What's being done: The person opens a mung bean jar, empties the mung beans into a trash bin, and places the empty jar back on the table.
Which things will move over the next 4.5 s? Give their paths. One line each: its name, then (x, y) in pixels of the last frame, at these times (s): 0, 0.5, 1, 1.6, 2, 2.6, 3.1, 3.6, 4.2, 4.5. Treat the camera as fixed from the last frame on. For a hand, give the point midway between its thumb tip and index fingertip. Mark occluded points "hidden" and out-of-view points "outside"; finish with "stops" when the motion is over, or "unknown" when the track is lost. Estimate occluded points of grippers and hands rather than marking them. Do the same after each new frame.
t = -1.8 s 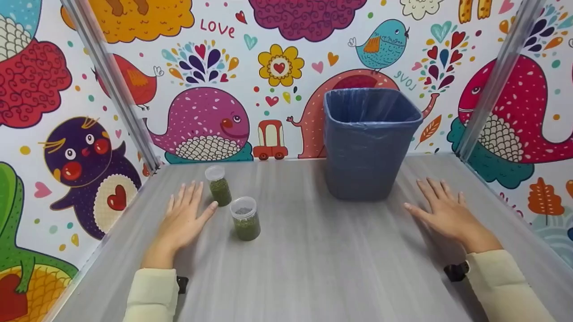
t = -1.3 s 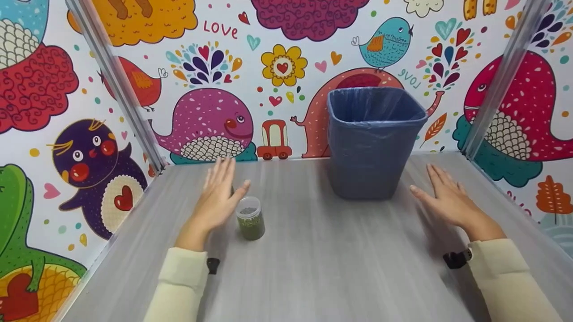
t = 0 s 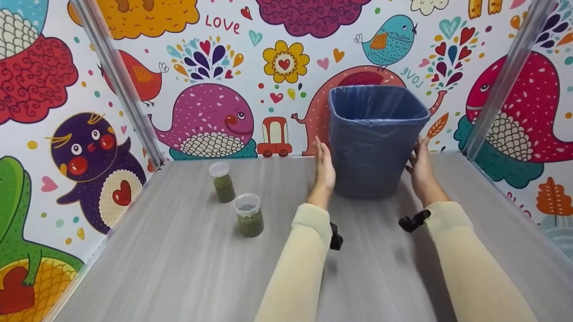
blue trash bin with liner: (373, 140) (374, 141) (369, 142) (360, 145) (353, 147) (342, 153) (332, 156) (327, 159) stops
left hand: (319, 143) (333, 147) (331, 150) (322, 155) (316, 159) (305, 166) (295, 171) (290, 175) (288, 177) (285, 181)
right hand: (422, 139) (414, 143) (411, 144) (400, 147) (393, 149) (381, 157) (372, 160) (367, 163) stops

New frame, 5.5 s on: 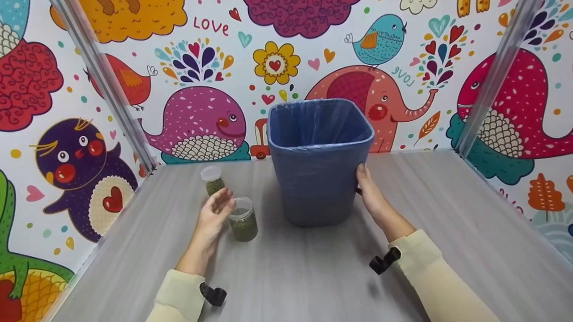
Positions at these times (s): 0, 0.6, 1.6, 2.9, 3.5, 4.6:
clear jar of mung beans: (243, 223) (243, 222) (257, 230) (299, 250) (312, 250) (312, 250)
clear plastic jar lid: (240, 208) (240, 208) (254, 216) (299, 236) (312, 235) (313, 236)
left hand: (231, 197) (243, 216) (263, 227) (308, 247) (322, 247) (323, 248)
right hand: (360, 162) (361, 163) (360, 163) (360, 162) (360, 162) (389, 148)

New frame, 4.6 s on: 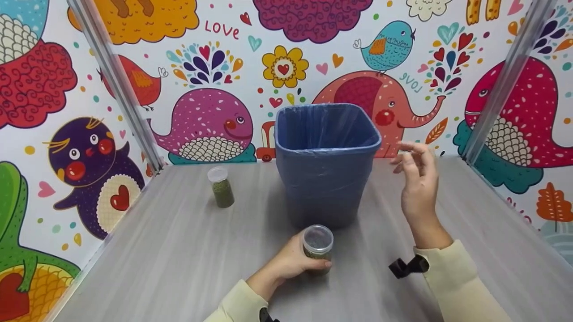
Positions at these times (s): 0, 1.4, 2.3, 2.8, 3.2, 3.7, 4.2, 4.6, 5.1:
right hand: (397, 153) (304, 242) (302, 243) (303, 248) (303, 249) (309, 241) stops

